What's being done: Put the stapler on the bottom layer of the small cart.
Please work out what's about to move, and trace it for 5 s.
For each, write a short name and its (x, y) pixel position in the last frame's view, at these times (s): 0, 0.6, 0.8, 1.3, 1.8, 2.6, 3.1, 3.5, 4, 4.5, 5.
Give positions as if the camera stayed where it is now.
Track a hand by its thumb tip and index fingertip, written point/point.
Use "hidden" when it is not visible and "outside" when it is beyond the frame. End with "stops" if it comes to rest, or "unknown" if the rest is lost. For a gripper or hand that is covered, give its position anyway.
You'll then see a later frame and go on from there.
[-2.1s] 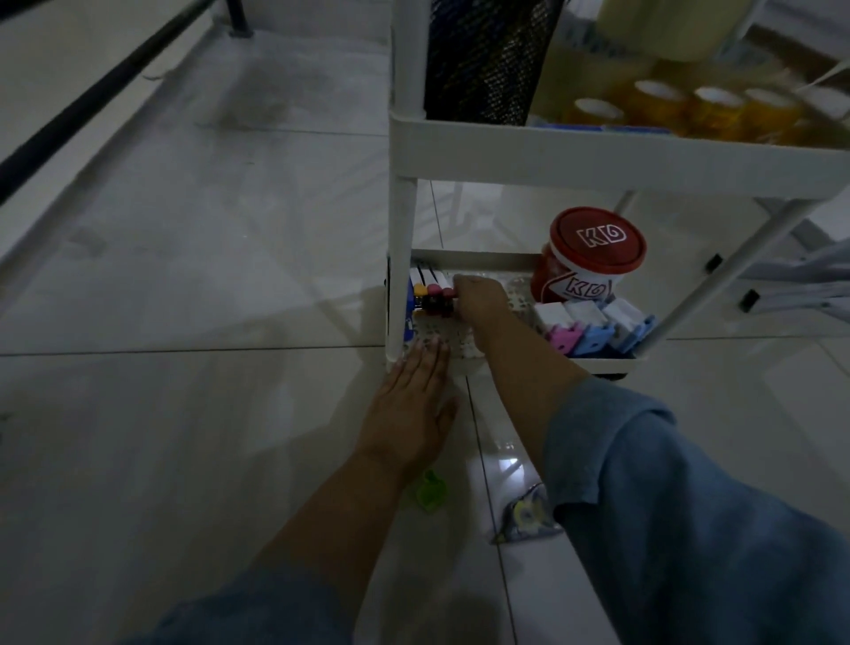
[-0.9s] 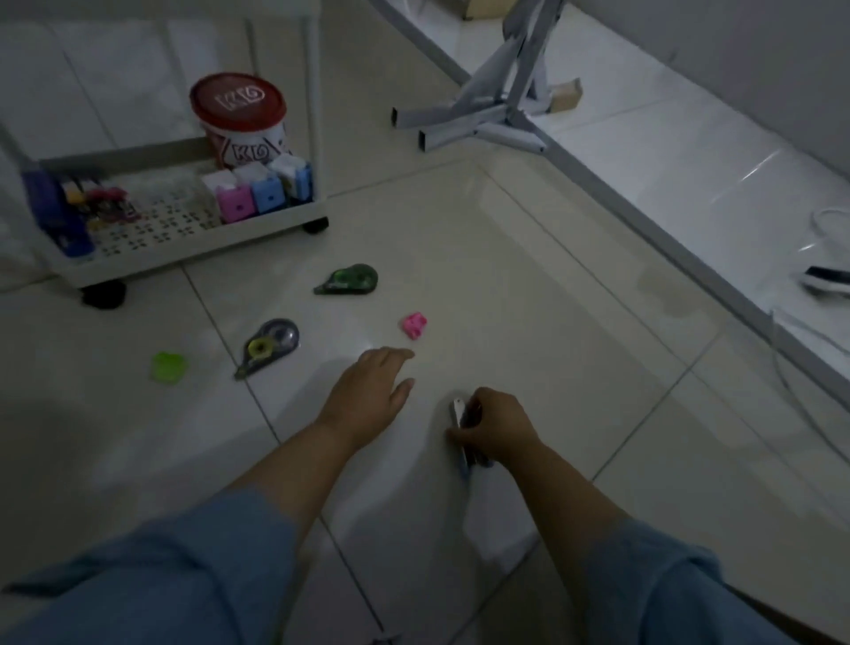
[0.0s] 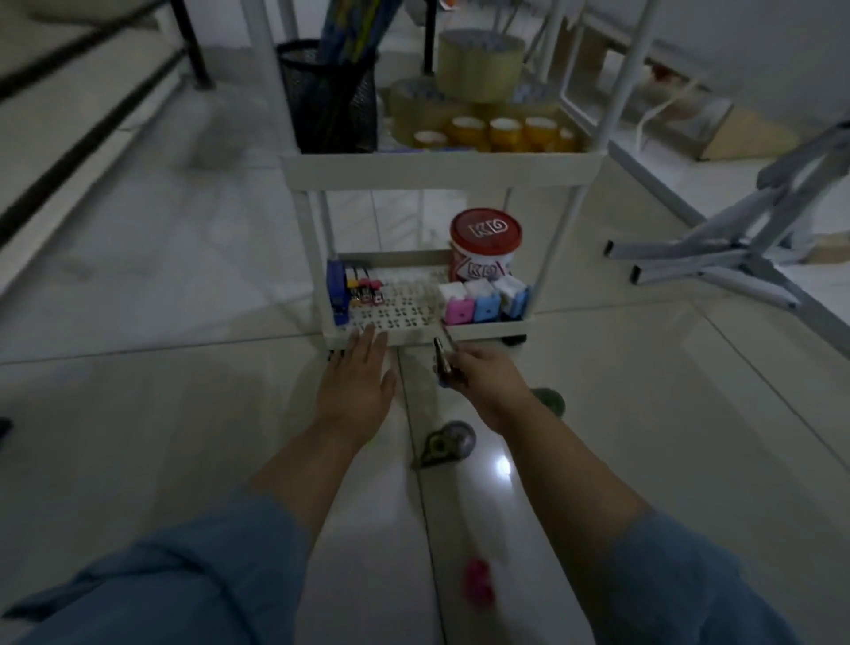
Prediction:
small light-blue stapler: (442, 360) (388, 288) (388, 298) (387, 284) stops
yellow stapler: hidden hidden hidden hidden hidden outside outside outside outside outside (245, 583)
thin pink pen: hidden hidden hidden hidden hidden outside outside outside outside outside (398, 500)
left hand: (393, 362)/(382, 321) (368, 354)/(359, 314) (371, 359)/(361, 345) (369, 359)/(356, 334) (371, 350)/(356, 313) (246, 623)/(208, 570) outside outside outside outside (246, 563)/(208, 565)
right hand: (452, 361)/(439, 366) (402, 282)/(399, 286) (404, 289)/(402, 293) (400, 286)/(397, 284) (392, 281)/(391, 272) (342, 529)/(330, 512) outside outside outside outside (387, 410)/(373, 397)

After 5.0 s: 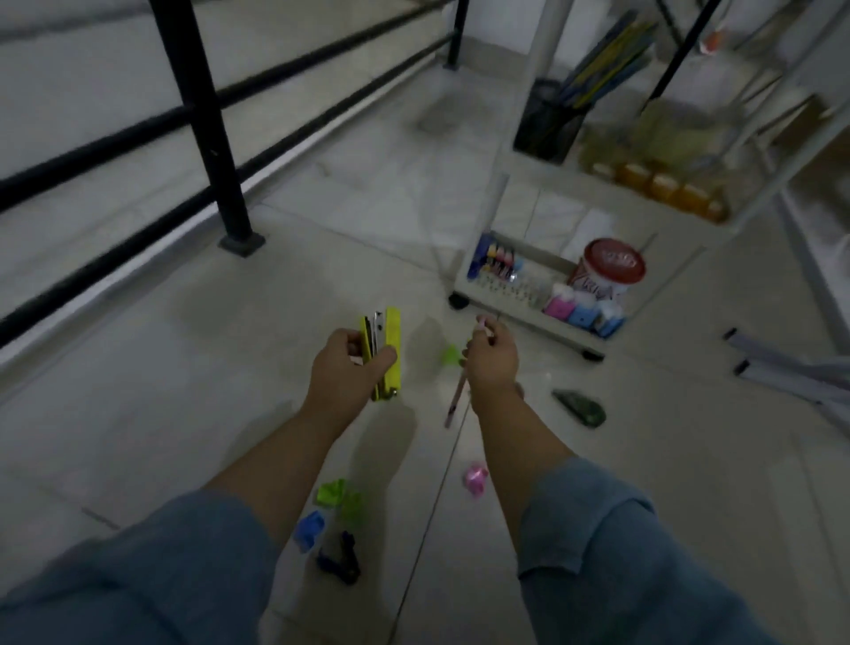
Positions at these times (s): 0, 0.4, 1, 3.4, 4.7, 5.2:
yellow stapler: (382, 354) (504, 143) (502, 137) (526, 259) stops
thin pink pen: (462, 379) (643, 143) (587, 53) hidden hidden hidden
grey correction tape: (498, 395) (498, 395) (498, 395) (498, 395) (514, 328) (525, 298)
green correction tape: (582, 407) (582, 407) (582, 407) hidden (566, 404) (548, 392)
left hand: (389, 344)/(370, 337) (521, 125)/(485, 139) (512, 128)/(491, 131) (498, 310)/(502, 288) (513, 342)/(509, 317) (519, 298)/(525, 293)
right hand: (481, 327)/(475, 319) (669, 135)/(668, 128) (609, 28)/(619, 13) (533, 264)/(532, 270) (574, 409)/(570, 387) (560, 401)/(555, 376)

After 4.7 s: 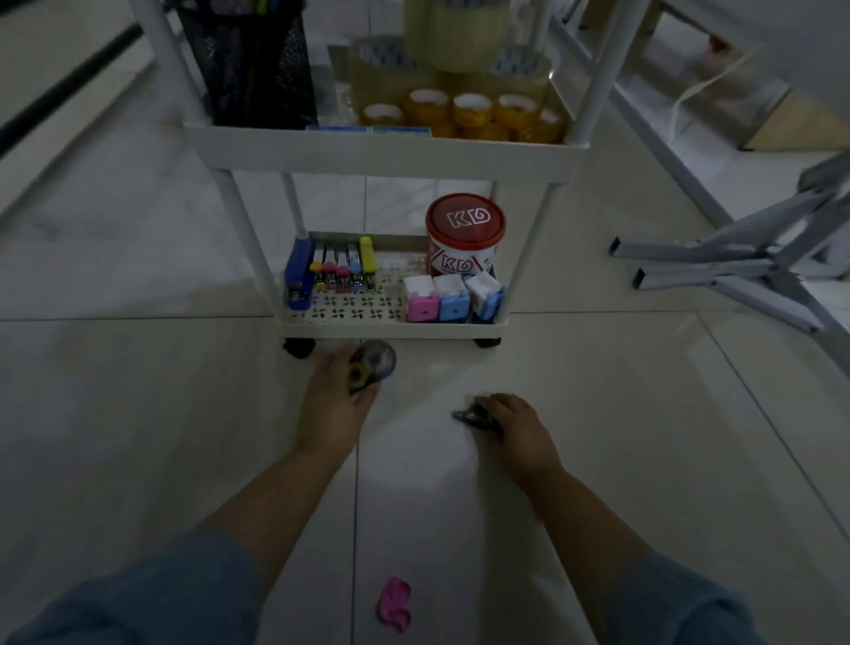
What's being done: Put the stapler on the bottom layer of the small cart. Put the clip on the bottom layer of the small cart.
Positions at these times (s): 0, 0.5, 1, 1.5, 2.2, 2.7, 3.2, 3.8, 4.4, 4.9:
grey correction tape: (371, 364) (378, 307) (381, 312) (366, 316) hidden hidden hidden hidden hidden hidden
green correction tape: (478, 419) (452, 411) (454, 410) (390, 327) (358, 311) (358, 313) (355, 313) (372, 317) stops
pink clip: hidden hidden hidden hidden hidden hidden hidden (542, 514) (549, 521) (454, 524)
left hand: (378, 380)/(362, 346) (373, 307)/(381, 294) (362, 313)/(380, 302) (325, 327)/(319, 316) (329, 342)/(311, 310) (328, 341)/(310, 309) (323, 341)/(311, 312) (293, 505)/(288, 468) (334, 518)/(329, 479) (319, 447)/(314, 390)
right hand: (489, 422)/(476, 392) (470, 418)/(454, 387) (472, 416)/(454, 385) (399, 346)/(389, 307) (366, 302)/(358, 296) (365, 305)/(360, 293) (374, 321)/(365, 304) (384, 468)/(374, 451) (491, 523)/(493, 506) (444, 525)/(447, 515)

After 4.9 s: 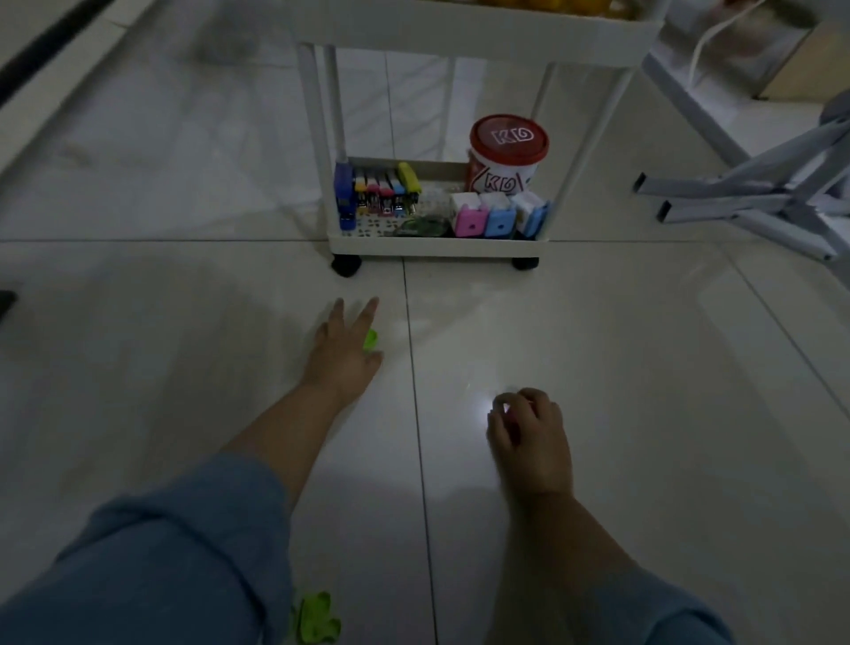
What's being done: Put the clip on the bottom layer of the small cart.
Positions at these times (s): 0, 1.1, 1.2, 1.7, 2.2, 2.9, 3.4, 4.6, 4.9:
green clip: (369, 340) hidden hidden hidden (344, 357) (353, 271) (358, 228) stops
green clip: (289, 618) (289, 618) (283, 611) (252, 537) (350, 343) (361, 263) (366, 222) hidden hidden
green clip: (317, 620) (317, 620) (317, 620) (391, 468) (452, 343) (449, 307) hidden (373, 204) (373, 204)
pink clip: hidden hidden hidden hidden (443, 374) (449, 333) hidden (373, 226) (373, 226)
pink clip: (509, 414) hidden hidden hidden (460, 366) (459, 325) hidden (358, 212) (358, 212)
left hand: (379, 349)/(370, 297) (270, 642)/(300, 559) (279, 639)/(308, 549) (273, 542)/(250, 521) (351, 320)/(358, 322) (370, 216)/(369, 199) (322, 253)/(315, 234) (521, 477)/(518, 447) (529, 516)/(531, 484)
right hand: (497, 418)/(499, 410) (316, 581)/(314, 555) (329, 592)/(323, 564) (326, 637)/(307, 605) (454, 337)/(441, 327) (456, 295)/(444, 284) (372, 189)/(367, 188) (609, 496)/(591, 477) (641, 592)/(637, 554)

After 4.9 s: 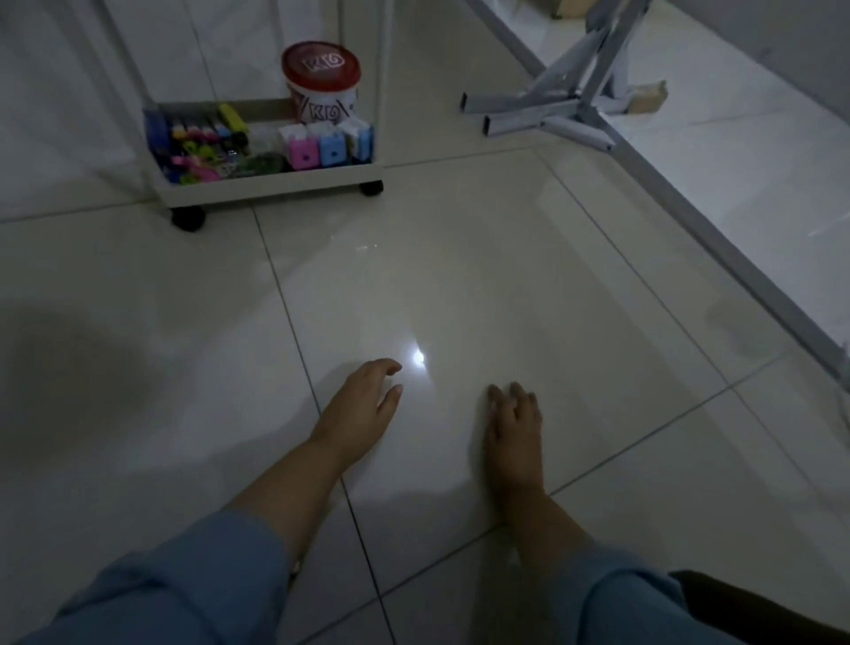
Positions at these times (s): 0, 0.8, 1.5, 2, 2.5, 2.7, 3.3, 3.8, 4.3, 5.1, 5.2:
pink clip: hidden hidden hidden hidden (241, 139) (251, 110) (265, 133) (183, 133) hidden hidden hidden
blue clip: hidden hidden hidden hidden (255, 175) hidden hidden hidden (208, 170) (220, 163) (221, 163)
dark blue staple remover: hidden (271, 528) (71, 413) (143, 218) (184, 148) (184, 142) (180, 169) (152, 178) (178, 180) (222, 136) (224, 128)
left hand: (398, 382)/(400, 361) (286, 538)/(275, 507) (87, 407)/(56, 401) (161, 212)/(145, 208) (197, 136)/(191, 139) (200, 129)/(189, 136) (188, 160)/(187, 167) (158, 166)/(150, 171) (189, 180)/(179, 177) (243, 153)/(191, 106) (247, 151)/(191, 93)
right hand: (493, 412)/(492, 391) (306, 375)/(300, 370) (217, 539)/(227, 515) (234, 197)/(242, 223) (255, 152)/(252, 146) (254, 131)/(251, 117) (260, 132)/(250, 122) (186, 147)/(193, 145) (203, 149)/(191, 140) (258, 116)/(259, 111) (245, 118)/(248, 125)

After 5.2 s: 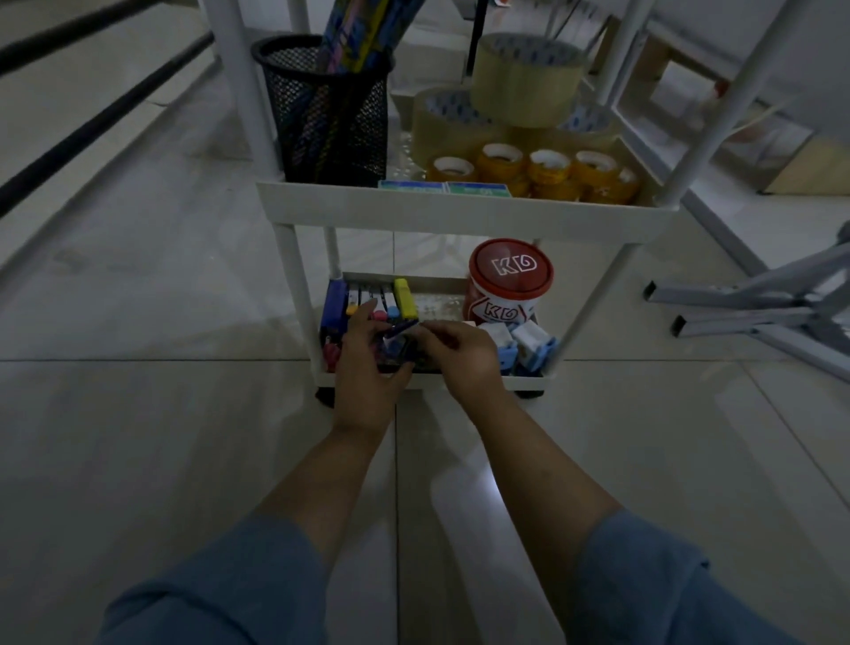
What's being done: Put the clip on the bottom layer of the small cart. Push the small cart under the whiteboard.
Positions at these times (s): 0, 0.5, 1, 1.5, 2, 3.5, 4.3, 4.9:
dark blue staple remover: (397, 335) (426, 290) (425, 296) (431, 301) (431, 301) hidden hidden hidden
left hand: (412, 361)/(376, 301) (403, 353)/(382, 313) (402, 383)/(392, 341) (404, 380)/(394, 342) (430, 394)/(400, 350) unknown
right hand: (420, 329)/(420, 328) (427, 292)/(432, 289) (439, 286)/(446, 278) (441, 299)/(436, 297) (479, 389)/(475, 354) unknown

